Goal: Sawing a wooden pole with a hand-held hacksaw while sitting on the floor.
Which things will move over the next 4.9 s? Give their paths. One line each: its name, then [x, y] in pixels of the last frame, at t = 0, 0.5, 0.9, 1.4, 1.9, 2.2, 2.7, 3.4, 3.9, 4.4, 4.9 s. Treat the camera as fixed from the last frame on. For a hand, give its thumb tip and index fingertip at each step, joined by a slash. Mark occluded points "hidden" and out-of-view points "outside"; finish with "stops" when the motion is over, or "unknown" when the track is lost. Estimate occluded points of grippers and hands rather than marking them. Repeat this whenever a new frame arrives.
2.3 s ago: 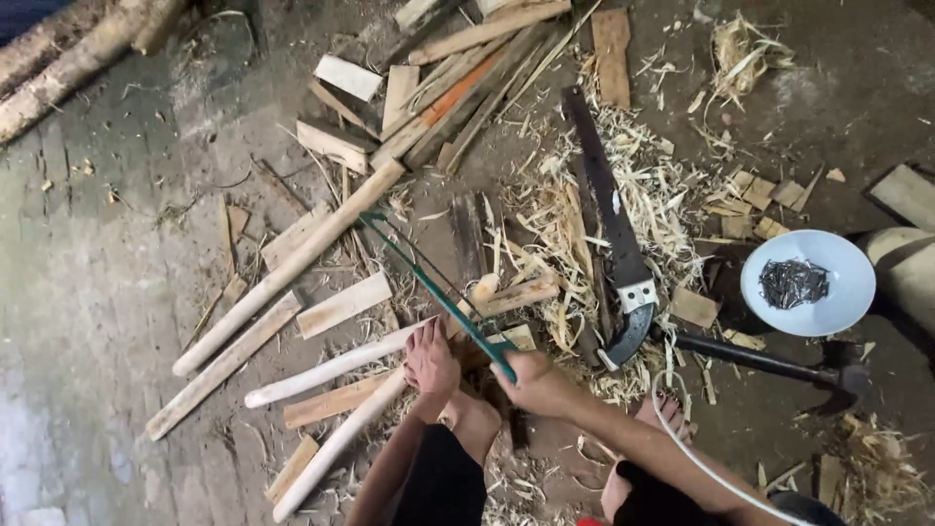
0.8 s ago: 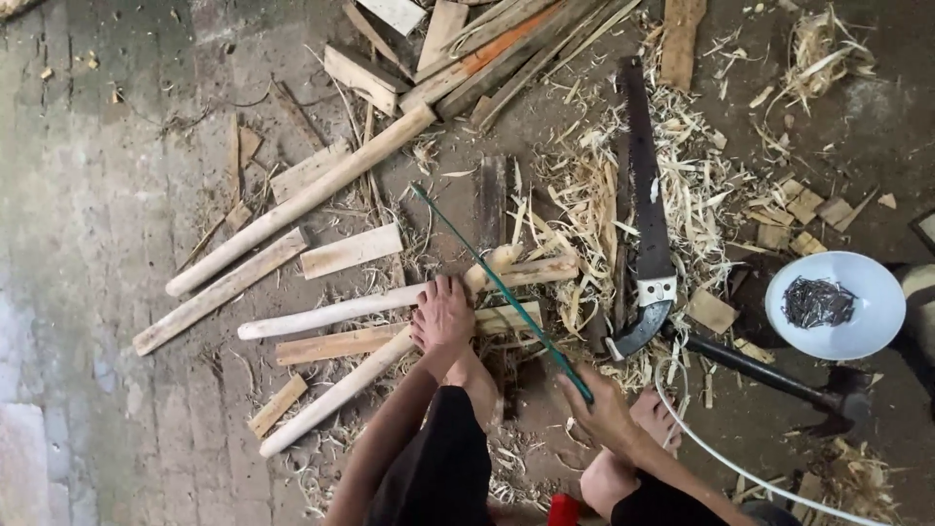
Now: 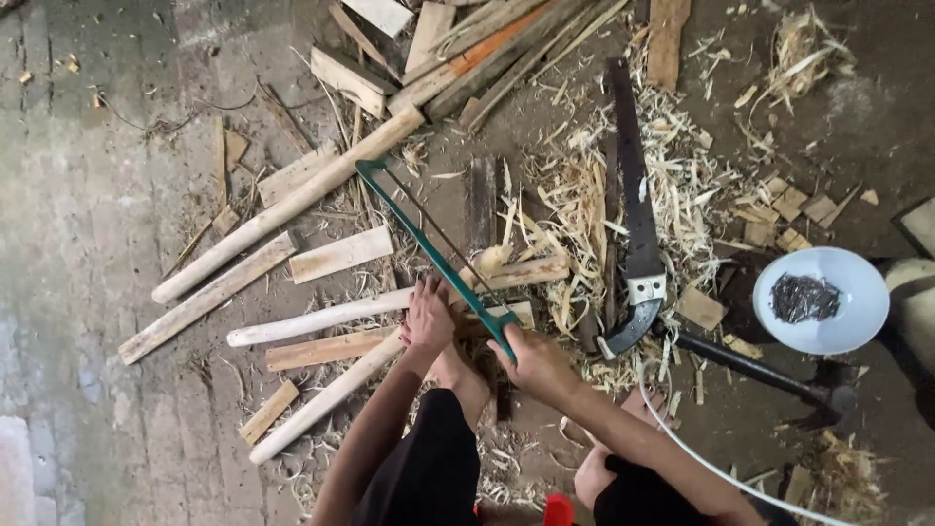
green hacksaw: [437, 259] [444, 270] [506, 257] [506, 273] [507, 285] [475, 263] [485, 284] [494, 301] [503, 311] [503, 310] [492, 305]
right hand: [497, 349]/[511, 346] [507, 352]/[519, 345] [567, 357]/[568, 375] [572, 378]/[573, 386] [571, 383]/[576, 389] [526, 347]/[539, 356] [541, 368]/[548, 371] [550, 383]/[548, 378] [565, 400]/[566, 399] [563, 392]/[561, 388] [555, 398]/[556, 394]

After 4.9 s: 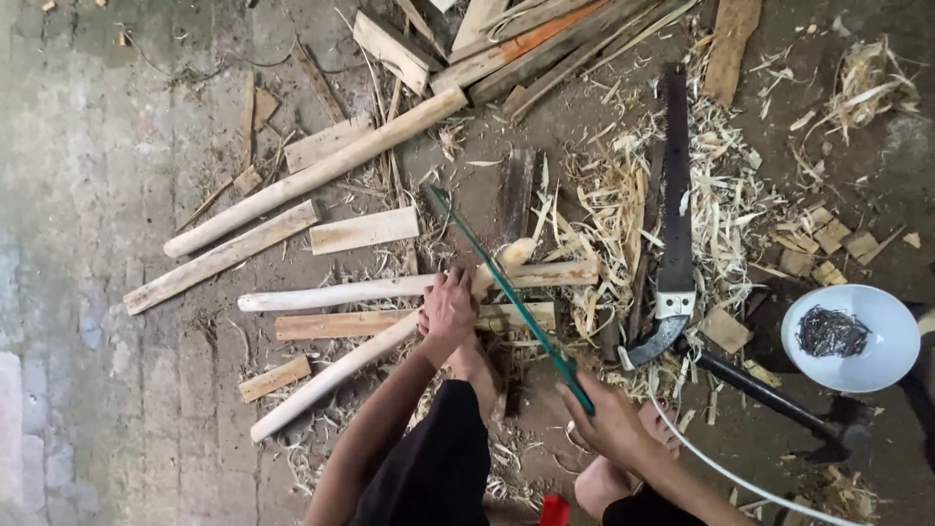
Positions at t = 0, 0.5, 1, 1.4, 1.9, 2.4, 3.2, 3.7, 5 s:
green hacksaw: [511, 295] [513, 306] [508, 300] [506, 286] [513, 231] [531, 241] [538, 247] [540, 245] [519, 272]
left hand: [470, 296]/[471, 266] [466, 295]/[468, 270] [470, 301]/[467, 284] [471, 297]/[466, 279] [470, 313]/[468, 287] [496, 288]/[486, 270] [504, 281]/[496, 273] [415, 342]/[408, 321] [408, 344]/[400, 319]
right hand: [565, 395]/[566, 391] [563, 396]/[569, 400] [557, 394]/[572, 393] [546, 373]/[562, 377] [562, 340]/[570, 354] [566, 332]/[570, 359] [583, 345]/[583, 382] [585, 346]/[582, 384] [569, 370]/[569, 380]

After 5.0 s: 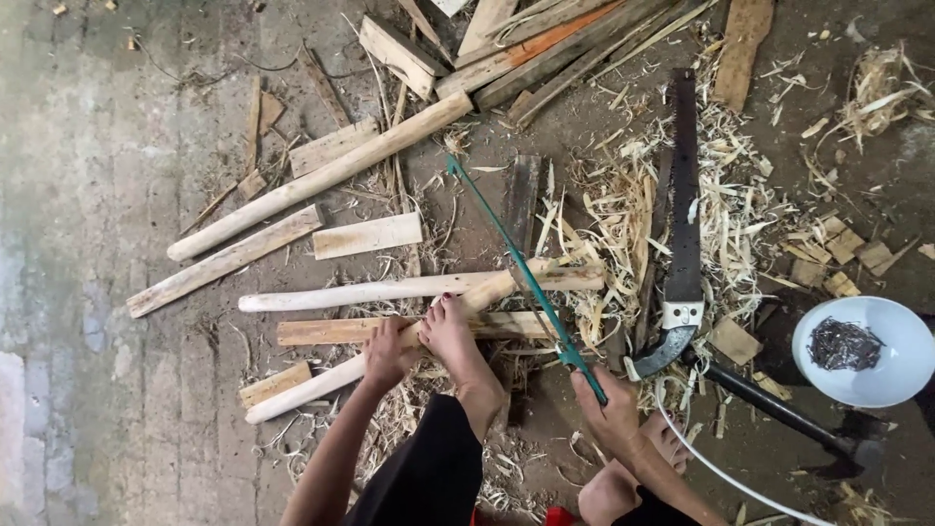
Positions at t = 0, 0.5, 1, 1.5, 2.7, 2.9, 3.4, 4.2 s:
green hacksaw: [527, 278] [490, 267] [501, 304] [486, 265] [525, 282] [510, 254] [513, 262] [544, 296]
left hand: [413, 349]/[405, 323] [480, 290]/[476, 284] [483, 283]/[469, 275] [475, 289]/[474, 273] [474, 290]/[473, 279] [476, 293]/[477, 283] [480, 291]/[478, 277] [483, 288]/[478, 270]
right hand: [578, 379]/[577, 389] [545, 361]/[552, 356] [561, 408]/[566, 386] [538, 366]/[540, 364] [566, 373]/[574, 385] [554, 345]/[561, 364] [564, 360]/[561, 359] [591, 397]/[589, 401]

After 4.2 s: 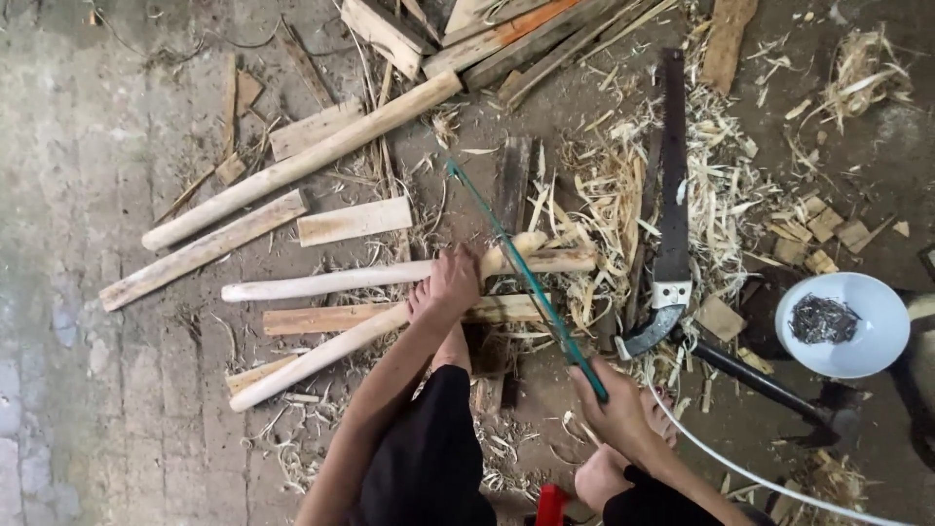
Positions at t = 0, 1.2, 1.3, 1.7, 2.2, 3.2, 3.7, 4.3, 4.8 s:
green hacksaw: [527, 278] [492, 249] [521, 283] [499, 268] [511, 279] [511, 280] [510, 285] [526, 283] [519, 281]
right hand: [576, 374]/[574, 378] [543, 338]/[551, 346] [562, 368]/[573, 379] [553, 360]/[557, 356] [564, 369]/[563, 370] [560, 366]/[572, 382] [562, 376]/[571, 382] [576, 377]/[576, 385] [564, 367]/[566, 381]

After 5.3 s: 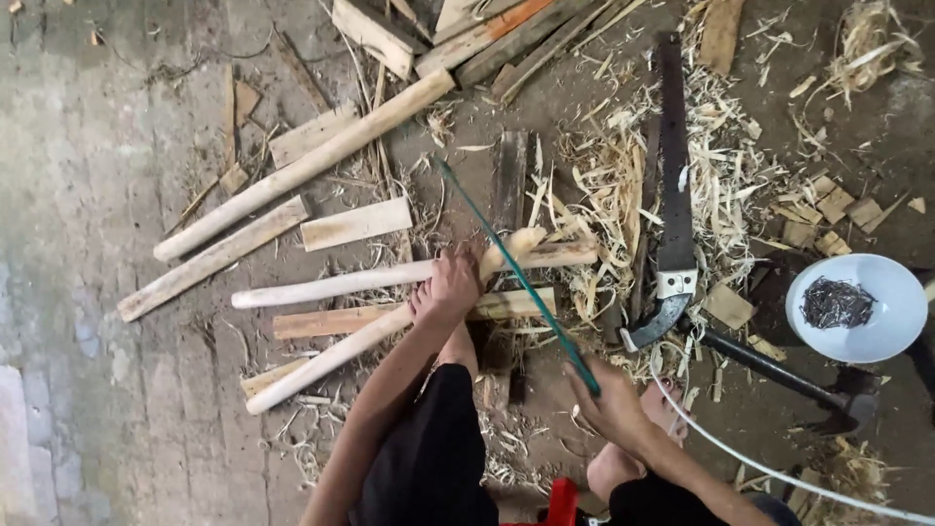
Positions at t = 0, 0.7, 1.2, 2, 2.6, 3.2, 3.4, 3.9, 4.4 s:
green hacksaw: [520, 275] [485, 220] [489, 223] [507, 257] [490, 229] [531, 291] [512, 275] [508, 260] [493, 238]
left hand: [487, 274]/[473, 254] [477, 282]/[473, 267] [479, 277]/[477, 258] [477, 274]/[480, 246] [479, 275]/[476, 263] [489, 277]/[476, 254] [484, 273]/[475, 254] [467, 270]/[472, 248] [466, 278]/[469, 262]
right hand: [565, 371]/[569, 380] [528, 318]/[545, 330] [535, 324]/[550, 338] [553, 344]/[554, 361] [543, 331]/[550, 341] [577, 390]/[583, 392] [558, 371]/[568, 377] [551, 356]/[552, 358] [532, 340]/[547, 355]

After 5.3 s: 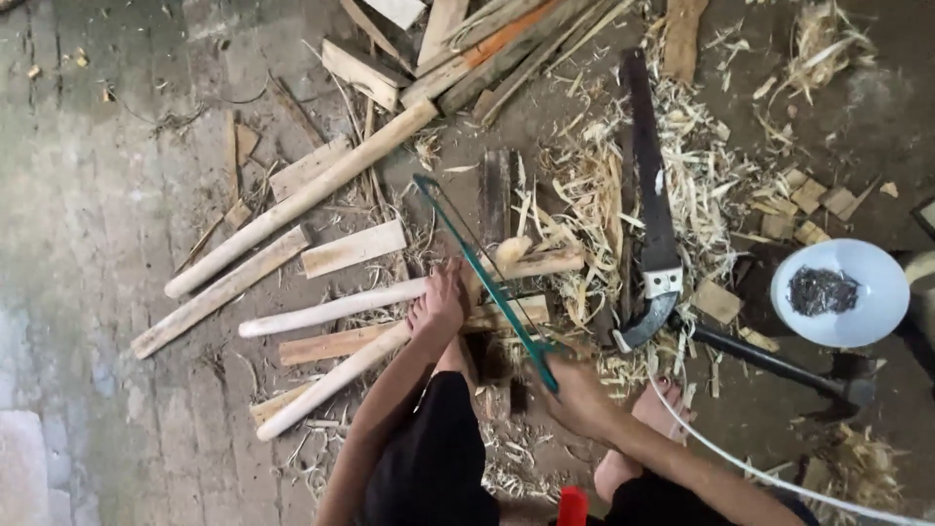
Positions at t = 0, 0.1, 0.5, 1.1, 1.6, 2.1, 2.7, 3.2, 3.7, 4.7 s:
green hacksaw: [485, 281] [465, 273] [492, 290] [521, 294] [506, 284] [493, 263] [474, 233] [472, 239] [462, 260] [476, 257]
left hand: [448, 303]/[454, 266] [453, 296]/[456, 272] [468, 292]/[462, 262] [471, 284]/[461, 278] [468, 304]/[463, 285] [472, 304]/[463, 285] [468, 311]/[463, 280] stops
right hand: [534, 372]/[541, 380] [522, 355]/[530, 364] [540, 375]/[547, 392] [576, 388]/[579, 404] [565, 377]/[572, 390] [547, 353]/[556, 369] [522, 317]/[534, 333] [525, 321]/[538, 337] [520, 345]/[531, 352] [530, 339]/[532, 346]

